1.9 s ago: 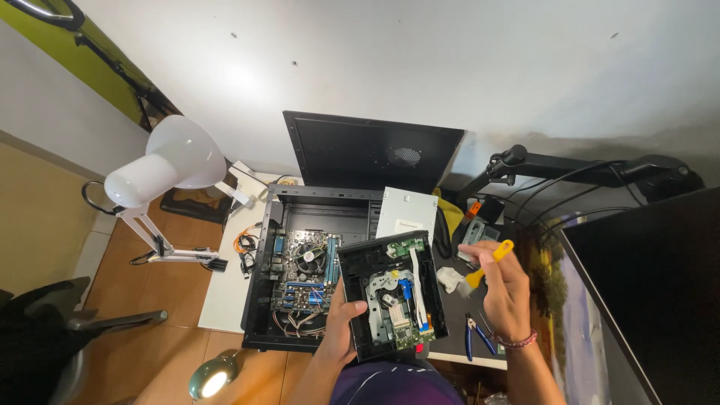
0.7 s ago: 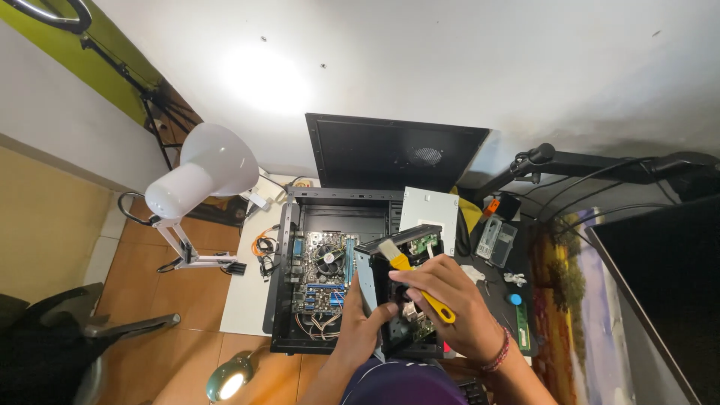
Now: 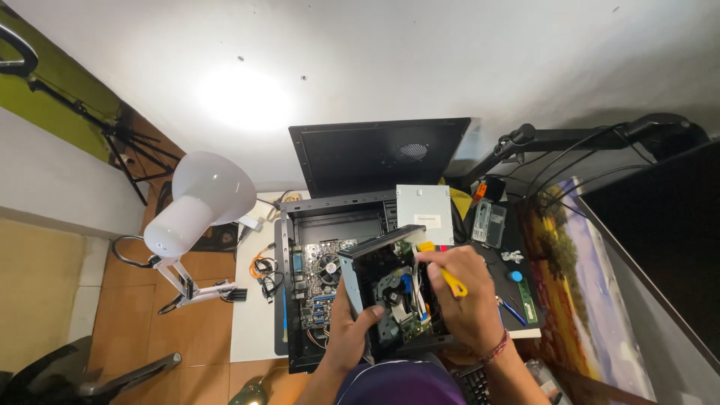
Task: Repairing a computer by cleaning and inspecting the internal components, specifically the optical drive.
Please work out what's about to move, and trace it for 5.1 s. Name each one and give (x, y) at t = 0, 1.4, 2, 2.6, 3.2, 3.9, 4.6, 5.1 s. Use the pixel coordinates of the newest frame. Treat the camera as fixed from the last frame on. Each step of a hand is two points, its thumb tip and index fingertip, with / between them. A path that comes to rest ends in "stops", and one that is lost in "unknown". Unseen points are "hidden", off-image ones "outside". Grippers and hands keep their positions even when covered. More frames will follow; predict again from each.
opened optical drive: (389, 292) (435, 304) (441, 262) (456, 281) (395, 255) (393, 281) (371, 295) (364, 300)
small yellow-handled brush: (441, 267) (477, 244) (500, 236) (509, 249) (444, 228) (443, 266) (471, 261) (398, 262)
left hand: (379, 308)/(366, 266) (368, 285)/(397, 263) (362, 300)/(423, 269) (363, 296)/(433, 282) (306, 282)/(382, 258) (304, 274)/(378, 271) (339, 311)/(366, 297) (331, 319)/(372, 294)
right hand: (426, 273)/(414, 263) (462, 252)/(451, 248) (506, 255)/(498, 249) (509, 229)/(481, 223) (457, 252)/(439, 243) (447, 293)/(429, 272) (462, 254)/(456, 246) (391, 269)/(394, 260)

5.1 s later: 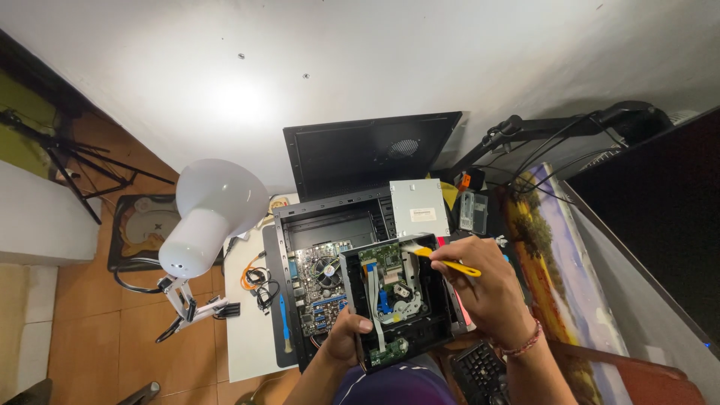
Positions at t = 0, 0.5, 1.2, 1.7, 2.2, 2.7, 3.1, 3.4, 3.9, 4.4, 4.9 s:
opened optical drive: (396, 301) (395, 303) (412, 295) (432, 282) (447, 279) (451, 278) (454, 277) (449, 277) (456, 274) (454, 283) (446, 283)
small yellow-handled brush: (442, 260) (444, 249) (476, 240) (532, 220) (521, 217) (517, 211) (514, 208) (509, 205) (514, 213) (522, 222) (513, 233)
left hand: (369, 325)/(400, 294) (373, 327)/(397, 295) (388, 321)/(402, 291) (423, 317)/(418, 276) (452, 315)/(423, 272) (460, 312)/(428, 271) (462, 306)/(434, 267) (459, 308)/(428, 271) (465, 306)/(437, 265) (456, 314)/(431, 275) (446, 317)/(429, 278)
right hand: (436, 267)/(438, 258) (441, 252)/(440, 247) (470, 248)/(466, 240) (523, 221)/(523, 216) (513, 223)/(510, 214) (515, 217)/(510, 209) (513, 214)/(507, 210) (504, 213)/(499, 210) (510, 214)/(504, 208) (516, 227)/(508, 226) (513, 236)/(505, 233)

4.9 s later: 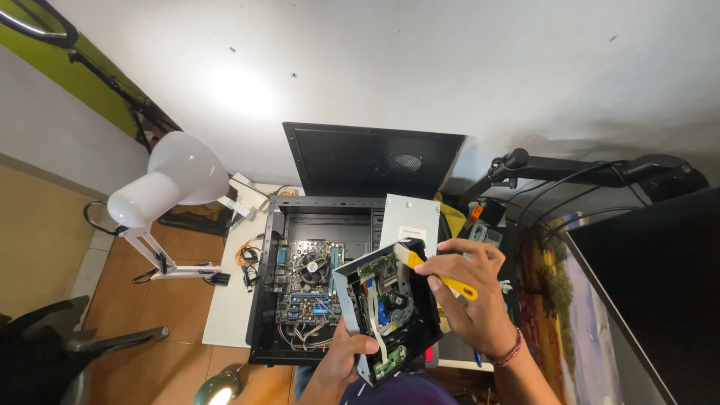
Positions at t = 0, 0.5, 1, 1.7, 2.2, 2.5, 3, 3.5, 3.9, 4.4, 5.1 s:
small yellow-handled brush: (434, 272) (429, 272) (435, 271) (435, 264) (434, 269) (443, 264) (424, 255) (419, 260) (420, 259) (437, 255) (438, 248)
right hand: (434, 276)/(425, 270) (429, 279)/(417, 269) (434, 277)/(424, 270) (431, 265)/(426, 257) (431, 270)/(425, 262) (436, 265)/(430, 256) (421, 257)/(416, 253) (413, 263)/(405, 254) (413, 263)/(404, 253) (432, 258)/(420, 256) (434, 247)/(428, 244)

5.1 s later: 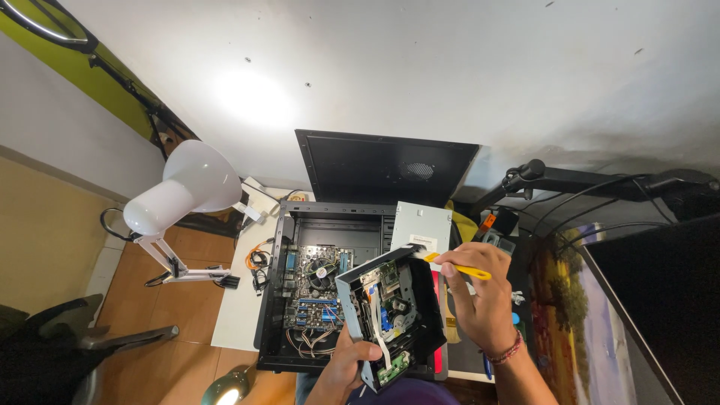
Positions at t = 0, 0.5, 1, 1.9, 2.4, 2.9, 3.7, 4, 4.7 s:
right hand: (448, 263)/(442, 260) (449, 257)/(440, 263) (450, 264)/(443, 265) (446, 270)/(441, 271) (446, 275)/(440, 277) (452, 264)/(446, 261) (450, 265)/(442, 265) stops

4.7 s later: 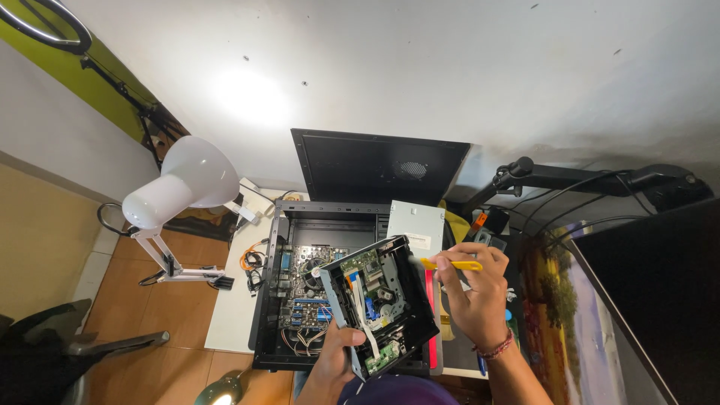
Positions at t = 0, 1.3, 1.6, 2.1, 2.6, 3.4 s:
small yellow-handled brush: (446, 263) (428, 280) (427, 285) (418, 281) (411, 287) (413, 275)
left hand: (359, 334)/(371, 307) (358, 340)/(373, 308) (358, 343)/(376, 308) (359, 340)/(377, 306) (356, 340)/(373, 309) (342, 315)/(373, 303)
right hand: (442, 262)/(436, 258) (423, 275)/(416, 270) (417, 284)/(412, 284) (413, 282)/(405, 273) (404, 290)/(397, 284) (408, 274)/(404, 265)

